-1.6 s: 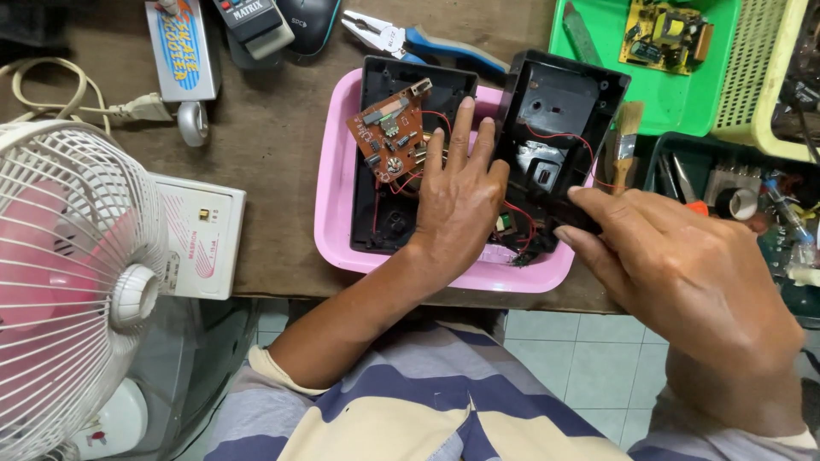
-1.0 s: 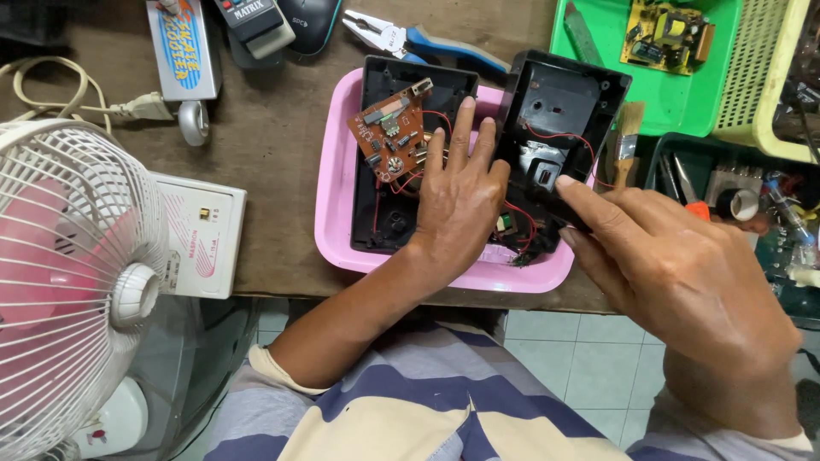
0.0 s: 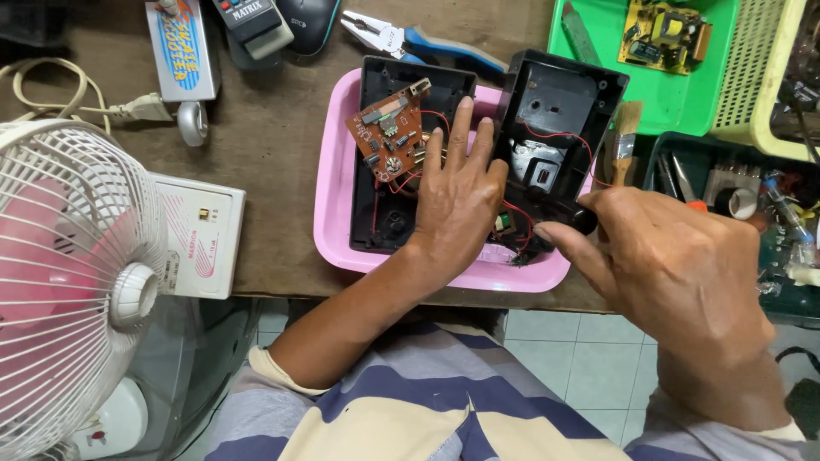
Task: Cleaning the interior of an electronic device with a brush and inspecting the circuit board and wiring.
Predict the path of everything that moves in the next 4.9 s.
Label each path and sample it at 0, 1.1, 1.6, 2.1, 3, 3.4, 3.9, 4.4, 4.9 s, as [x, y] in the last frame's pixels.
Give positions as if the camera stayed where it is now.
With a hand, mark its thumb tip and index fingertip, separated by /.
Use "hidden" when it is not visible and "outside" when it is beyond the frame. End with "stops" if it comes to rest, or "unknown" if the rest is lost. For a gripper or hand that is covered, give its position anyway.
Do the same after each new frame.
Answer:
black-handled screwdriver: [556, 206] [552, 207] [555, 198] [557, 208] [553, 206] [560, 200] [581, 198] [556, 199] [550, 198]
left hand: [497, 170]/[491, 172] [497, 168]/[494, 169] [497, 169]/[493, 170] [498, 169]/[494, 170] [500, 169]/[494, 168] [497, 172]/[494, 171] [500, 208]/[496, 205] [511, 250]/[530, 230] [509, 251]/[527, 231]
right hand: [539, 230]/[609, 221] [578, 243]/[564, 184] [550, 220]/[580, 182] [552, 243]/[584, 197] [542, 235]/[576, 199] [561, 226]/[585, 186] [595, 223]/[615, 188] [558, 222]/[580, 186] [555, 218]/[571, 187]

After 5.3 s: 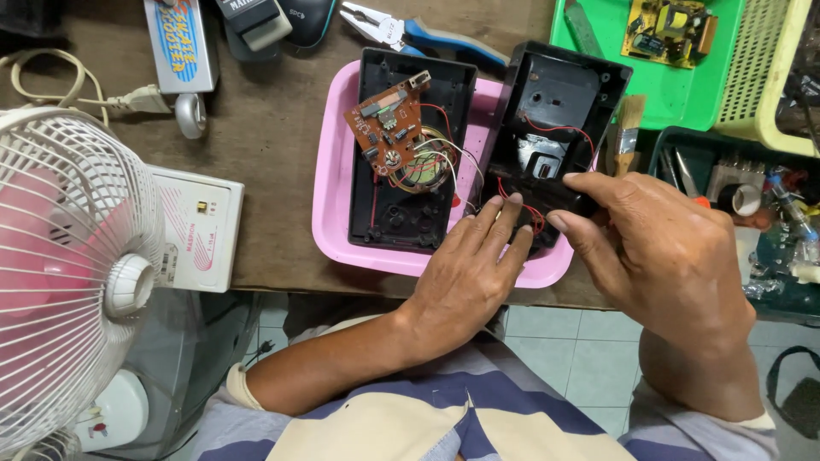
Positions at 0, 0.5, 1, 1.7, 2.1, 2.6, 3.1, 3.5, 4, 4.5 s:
black-handled screwdriver: [548, 192] [546, 191] [535, 208] [538, 191] [541, 190] [538, 191] [536, 193] [534, 196] [532, 194] [532, 189]
left hand: [508, 245]/[525, 227] [504, 244]/[523, 228] [508, 218]/[487, 211] [529, 200]/[545, 168] [530, 200]/[540, 176] [522, 204]/[534, 178] [529, 216]/[547, 180] [533, 209]/[544, 180] [525, 206]/[539, 176] [524, 201]/[530, 170]
right hand: [554, 213]/[574, 179] [550, 216]/[571, 178] [527, 235]/[551, 195] [563, 210]/[546, 168] [525, 226]/[561, 162] [520, 220]/[597, 209] [526, 215]/[573, 195] [557, 214]/[546, 177] [543, 214]/[539, 172] [537, 221]/[542, 166]

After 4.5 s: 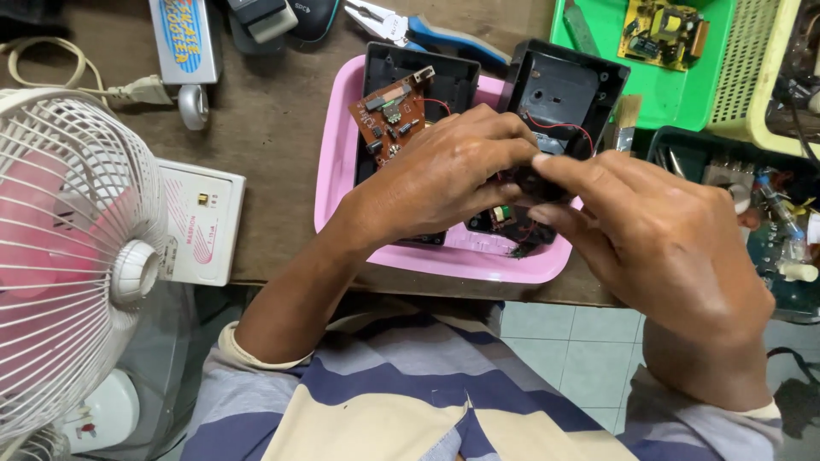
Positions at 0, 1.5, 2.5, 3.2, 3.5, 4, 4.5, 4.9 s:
black-handled screwdriver: [534, 183] [534, 182] [537, 189] [533, 193] [526, 191] [533, 196] stops
left hand: [526, 195]/[532, 165] [518, 195]/[547, 169] [523, 200]/[532, 174] [439, 215]/[440, 199] [459, 263]/[461, 253] [487, 273]/[487, 251] [495, 289]/[486, 252] [495, 288]/[491, 249]
right hand: [540, 213]/[546, 160] [524, 213]/[547, 146] [539, 215]/[543, 164] [512, 215]/[550, 181] [535, 214]/[534, 163] [539, 221]/[546, 179] [525, 215]/[550, 179] [534, 222]/[542, 178]

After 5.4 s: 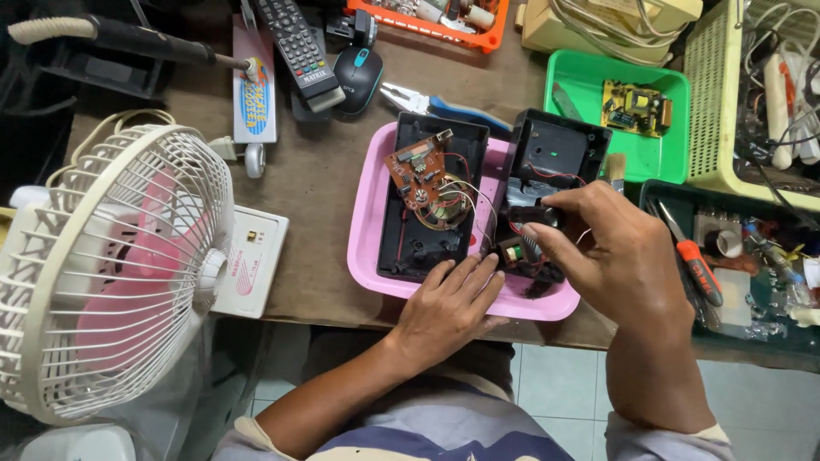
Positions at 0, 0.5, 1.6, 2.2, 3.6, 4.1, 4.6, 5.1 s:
black-handled screwdriver: [533, 216] [538, 217] [598, 263] [600, 264] [602, 277] [599, 278] [599, 280] [592, 274]
left hand: [509, 313]/[500, 275] [514, 321]/[501, 274] [543, 292]/[549, 282] [538, 296]/[548, 280] [541, 300]/[550, 283] [536, 301]/[549, 283] [538, 299]/[549, 286] [542, 301]/[549, 287]
right hand: [529, 231]/[550, 206] [532, 227]/[550, 200] [620, 263]/[638, 253] [622, 265]/[643, 253] [609, 297]/[623, 276] [611, 299]/[627, 280] [612, 301]/[627, 282] [622, 277]/[626, 265]

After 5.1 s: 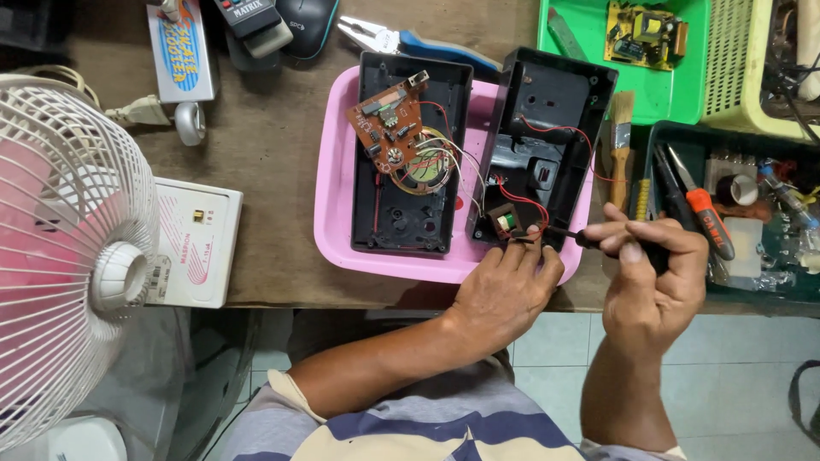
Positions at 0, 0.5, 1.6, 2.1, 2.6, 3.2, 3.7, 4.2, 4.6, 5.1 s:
black-handled screwdriver: [597, 241] [587, 250] [595, 244] [602, 240] [600, 244] [592, 242] [597, 237] [616, 265] [649, 267] [660, 258]
left hand: [539, 270]/[546, 254] [539, 269]/[546, 252] [538, 270]/[547, 251] [532, 270]/[545, 254] [529, 272]/[544, 252] [536, 268]/[546, 249] [533, 265]/[545, 246] [556, 273]/[543, 273] [530, 362]/[480, 358] [387, 341]/[401, 331]
right hand: [633, 243]/[639, 229] [630, 272]/[630, 296] [688, 250]/[655, 267] [729, 242]/[654, 275] [725, 253]/[653, 285] [700, 250]/[642, 287] [717, 236]/[656, 261] [750, 310]/[685, 309] [764, 304]/[708, 303] [714, 246]/[711, 275]

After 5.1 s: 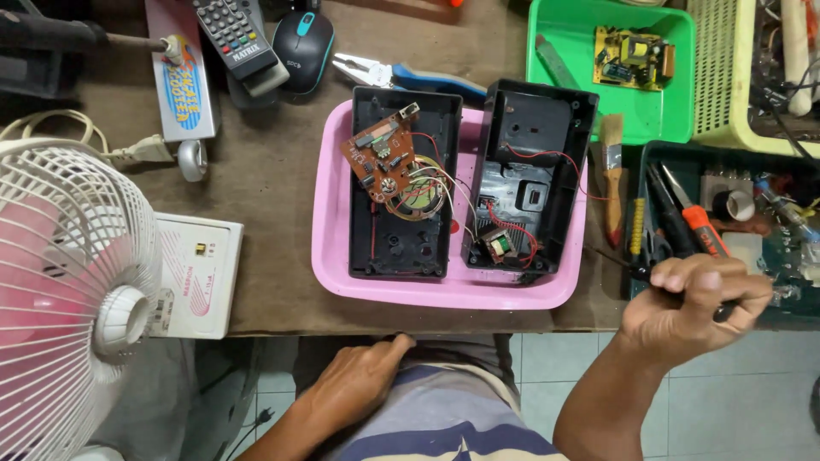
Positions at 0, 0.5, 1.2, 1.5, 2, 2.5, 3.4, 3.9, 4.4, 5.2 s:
black-handled screwdriver: [656, 280] [655, 305] [602, 279] [593, 262] [591, 236] [588, 243] hidden hidden hidden hidden
brown circuit board with wires: [382, 156] [382, 156] [385, 156] [384, 155] [388, 158] [438, 144] [459, 161] [453, 165] stops
left hand: [388, 365]/[401, 354] [409, 392]/[408, 385] [349, 158]/[339, 128] [349, 148]/[354, 140] [357, 149]/[365, 142] [407, 110]/[423, 116] [423, 126]/[441, 119] [419, 126]/[439, 121] stops
right hand: [709, 268]/[709, 296] [698, 299]/[689, 297] [594, 286]/[617, 283] [585, 274]/[606, 265] [591, 255]/[601, 235] [627, 206]/[624, 190] [512, 132]/[504, 120] [514, 126]/[499, 125] [512, 127]/[495, 130] [511, 134]/[497, 130]

